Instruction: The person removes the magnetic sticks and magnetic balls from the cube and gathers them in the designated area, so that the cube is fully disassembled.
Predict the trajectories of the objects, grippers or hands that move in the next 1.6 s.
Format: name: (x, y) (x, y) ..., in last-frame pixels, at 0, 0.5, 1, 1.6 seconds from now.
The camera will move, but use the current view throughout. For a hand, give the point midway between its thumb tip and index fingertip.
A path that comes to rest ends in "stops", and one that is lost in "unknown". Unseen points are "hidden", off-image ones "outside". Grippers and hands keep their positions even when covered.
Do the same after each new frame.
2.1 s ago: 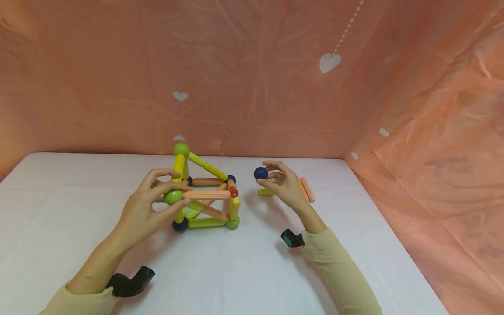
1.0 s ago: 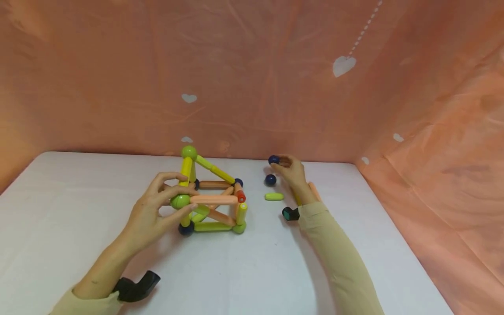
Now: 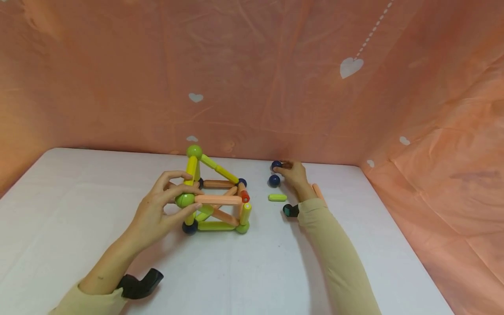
right hand: (274, 165) (277, 167) (273, 173) (260, 184)

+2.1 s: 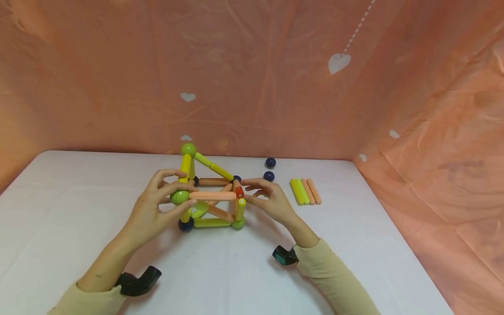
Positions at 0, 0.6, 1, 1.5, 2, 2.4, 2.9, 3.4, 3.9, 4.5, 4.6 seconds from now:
short red magnetic stick: (239, 192) (239, 187) (242, 179) (261, 189) (273, 198) stops
long yellow magnetic stick: (240, 209) (240, 209) (240, 209) (240, 209) (240, 209) (240, 209) (240, 209) (240, 209) (240, 209) (248, 197) (250, 197)
right hand: (240, 190) (236, 190) (241, 184) (263, 189) (274, 197) (277, 199) (267, 196) (241, 214) (235, 218) (239, 210) (243, 208)

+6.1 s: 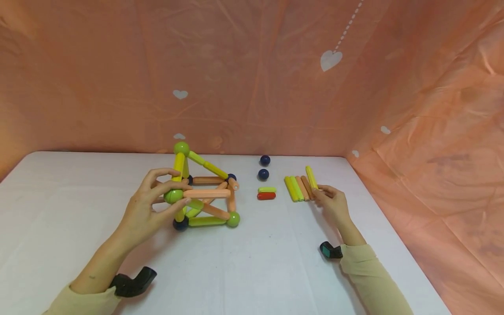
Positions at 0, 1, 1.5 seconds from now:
right hand: (312, 189) (311, 188) (282, 183)

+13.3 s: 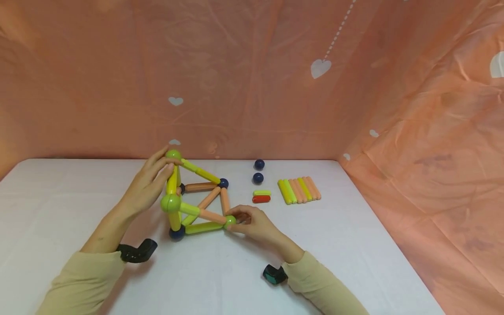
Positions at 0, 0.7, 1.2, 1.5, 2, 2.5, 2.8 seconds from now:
magnetic stick-and-ball cube structure: (197, 199) (192, 207) (198, 208) stops
green magnetic ball: (171, 204) (214, 210) (230, 202) (233, 201) (235, 201) (236, 201) (240, 199)
left hand: (175, 165) (171, 194) (181, 201) (185, 202) (187, 204) (188, 204) (181, 203)
right hand: (223, 221) (224, 196) (223, 187) (235, 186) (224, 205) stops

